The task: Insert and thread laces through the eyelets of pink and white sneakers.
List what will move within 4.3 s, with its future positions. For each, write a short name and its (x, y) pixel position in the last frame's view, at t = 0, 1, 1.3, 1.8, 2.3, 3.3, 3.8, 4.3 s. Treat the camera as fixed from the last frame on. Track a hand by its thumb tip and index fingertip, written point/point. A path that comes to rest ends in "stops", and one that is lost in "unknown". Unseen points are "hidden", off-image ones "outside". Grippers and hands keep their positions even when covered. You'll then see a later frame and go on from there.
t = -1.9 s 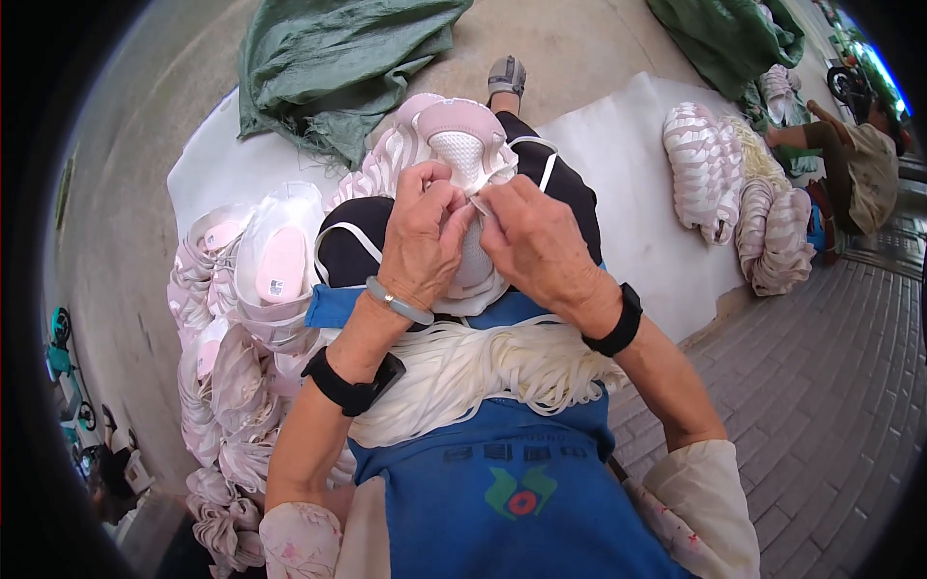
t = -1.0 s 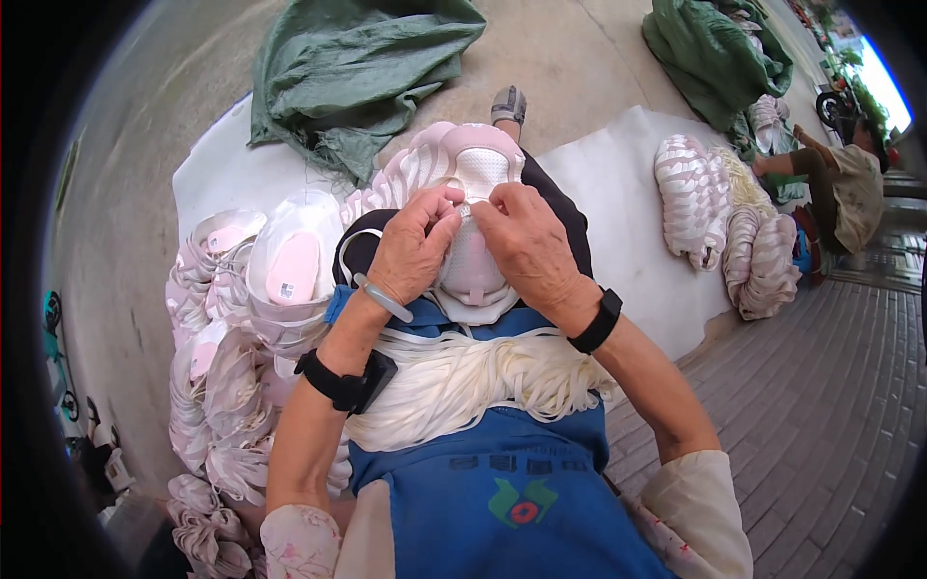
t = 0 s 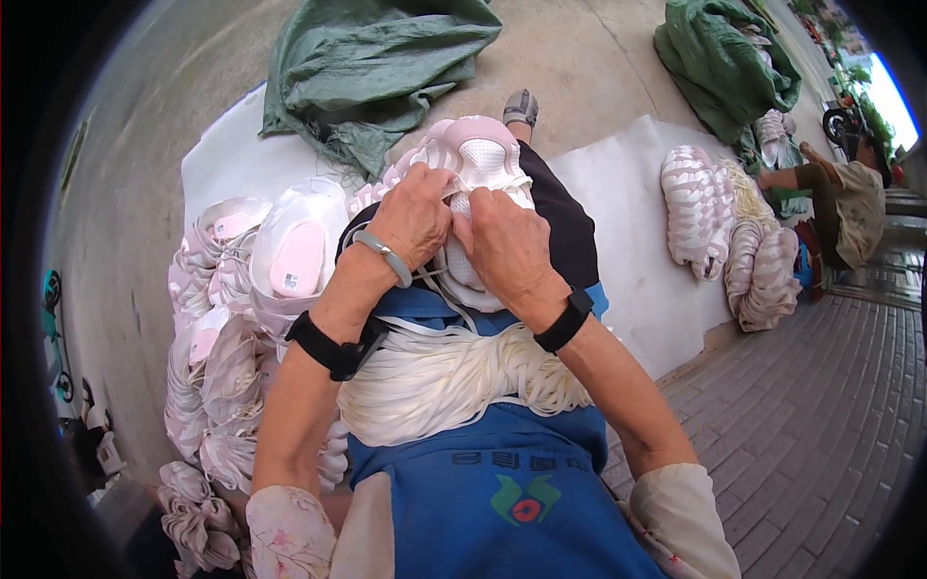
pink and white sneaker upper: (479, 195) (474, 206) (474, 206) (483, 195) (488, 214) (479, 212) stops
white shoelace: (458, 198) (453, 200) (457, 195) (459, 200) (511, 187) (514, 211) (489, 187) (505, 209)
left hand: (435, 203)/(447, 181) (439, 208)/(448, 191) (443, 202)/(449, 183) (454, 202)/(455, 187) (493, 158)/(459, 124) (444, 170)/(436, 160) (451, 193)/(446, 184) (452, 199)/(449, 186)
right hand: (462, 221)/(481, 216) (462, 211)/(483, 214) (466, 207)/(488, 208) (466, 214)/(482, 214) (551, 194)/(549, 210) (564, 240)/(569, 232) (472, 237)/(485, 241) (473, 295)/(486, 296)

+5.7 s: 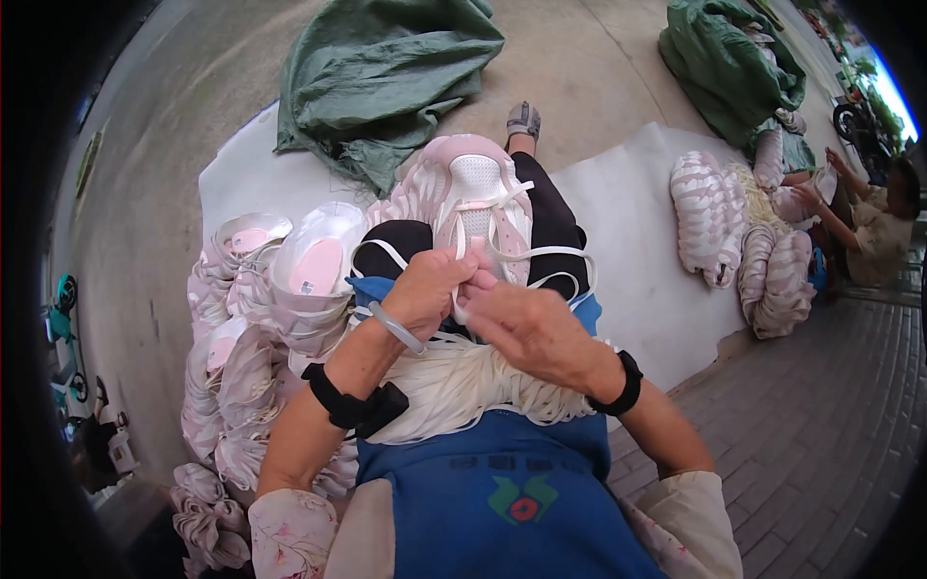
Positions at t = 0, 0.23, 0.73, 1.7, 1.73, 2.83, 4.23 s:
white shoelace: (490, 252) (459, 271) (454, 265) (459, 262) (460, 263) (469, 311) (548, 249)
left hand: (478, 260)/(484, 280) (478, 308)/(489, 316) (468, 311)/(471, 307) (470, 285)/(477, 303) (470, 285)/(476, 304) (435, 311)/(453, 319) (340, 142)/(334, 177)
right hand: (487, 322)/(487, 313) (513, 272)/(521, 237) (531, 274)/(528, 235) (534, 262)/(528, 226) (533, 262)/(527, 226) (492, 346)/(508, 344) (680, 225)/(658, 230)

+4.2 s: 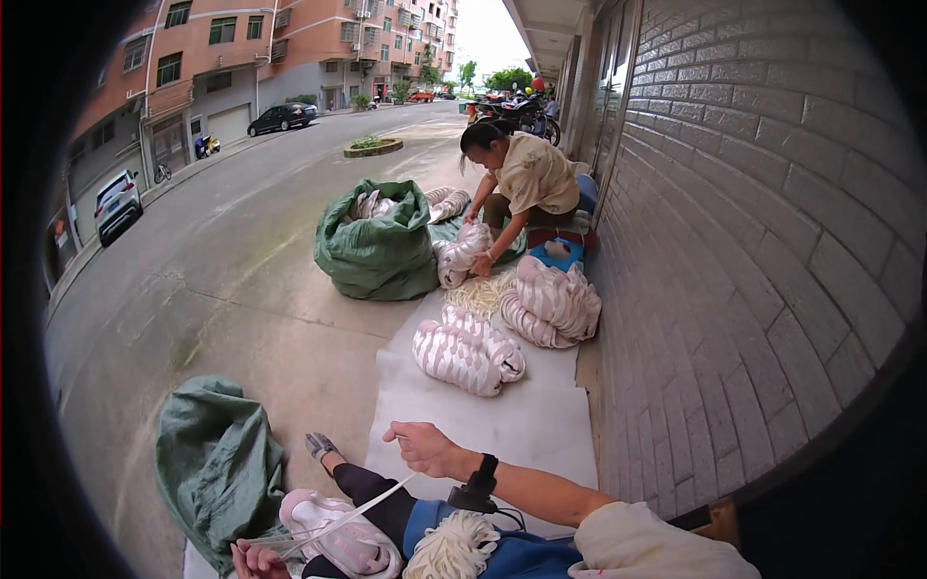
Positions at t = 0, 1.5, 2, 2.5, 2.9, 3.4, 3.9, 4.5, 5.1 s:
white shoelace: (348, 515) (459, 472) (498, 462) (502, 478) (458, 495) (440, 492) (431, 465) (450, 454) (430, 456)
left hand: (236, 543)/(247, 558) (317, 531)/(319, 533) (302, 484)/(308, 482) (310, 507)/(314, 502) (333, 541)/(333, 540) (330, 543)/(333, 554) (326, 544)/(329, 550) (324, 543)/(326, 546) (323, 548)/(325, 555)
right hand: (389, 429)/(387, 444) (665, 305)/(625, 329) (685, 316)/(652, 353) (701, 345)/(661, 377) (695, 301)/(668, 333) (648, 271)/(617, 303) (478, 295)/(483, 305) (513, 306)/(513, 309) (541, 263)/(492, 290)

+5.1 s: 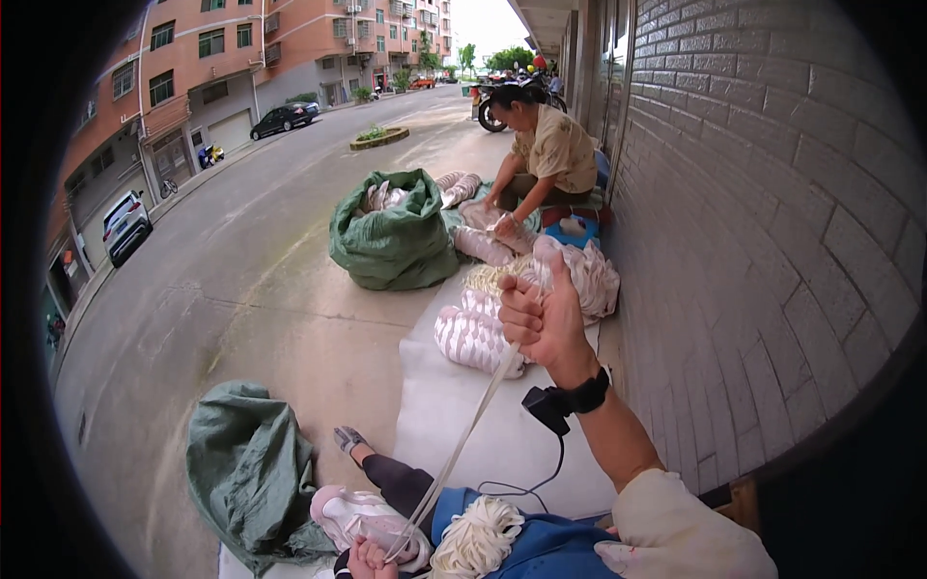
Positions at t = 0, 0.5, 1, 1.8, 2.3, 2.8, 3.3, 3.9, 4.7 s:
white shoelace: (458, 449) (460, 453) (475, 435) (395, 444) (340, 422) (309, 400) (247, 361) (210, 289) (205, 312)
left hand: (357, 543)/(359, 550) (352, 540)/(355, 541) (364, 536)/(356, 535) (387, 449)/(405, 455) (330, 438)/(353, 433) (292, 410)/(314, 409) (207, 363)/(234, 353) (178, 290)/(218, 294) (100, 188)/(126, 177)
right hand: (557, 252)/(509, 283) (569, 254)/(505, 289) (549, 257)/(508, 293) (372, 361)/(349, 410) (357, 426)/(348, 417) (325, 388)/(323, 406) (291, 375)/(293, 389) (245, 283)/(225, 275) (187, 141)/(185, 170)

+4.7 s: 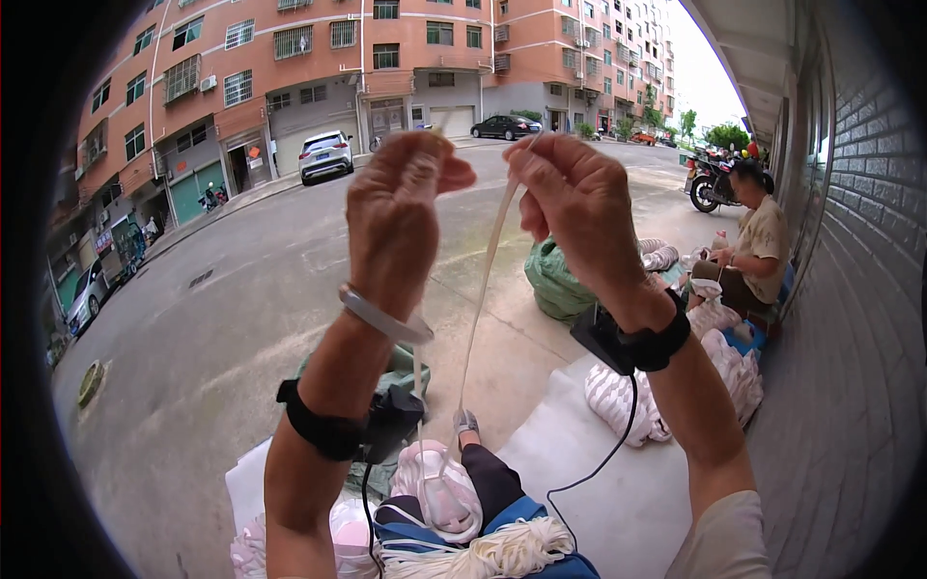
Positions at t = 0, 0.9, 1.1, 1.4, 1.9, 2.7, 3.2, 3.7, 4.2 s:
white shoelace: (488, 261) (401, 441) (409, 466) (428, 475) (425, 486) (441, 480) (438, 478) (432, 480) (442, 476)
left hand: (431, 141)/(453, 146) (363, 207)/(393, 221) (281, 327)/(299, 316) (378, 455)/(384, 457) (412, 481)/(411, 483) (418, 485)/(416, 488) (428, 489)/(423, 488) (430, 489)/(424, 489) (432, 479)/(428, 478)

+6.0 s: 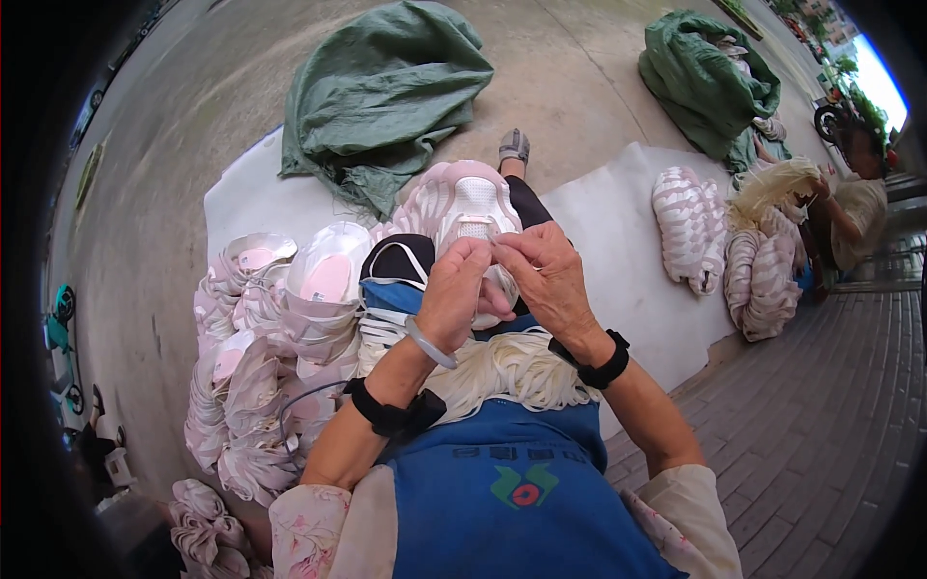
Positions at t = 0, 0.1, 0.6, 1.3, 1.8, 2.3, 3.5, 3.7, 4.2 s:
white shoelace: (491, 243) (493, 240) (496, 234) (505, 257) (623, 303) (552, 376) (475, 270) (472, 267) (484, 233)
left hand: (483, 244)/(498, 252) (485, 242)/(501, 250) (488, 231)/(503, 245) (510, 268)/(510, 277) (492, 333)/(484, 308) (472, 252)/(490, 259) (474, 288)/(488, 306) (466, 275)/(492, 292) (349, 280)/(360, 294)
right hand: (501, 254)/(498, 244) (503, 250)/(500, 240) (507, 245)/(504, 233) (519, 238)/(513, 233) unknown

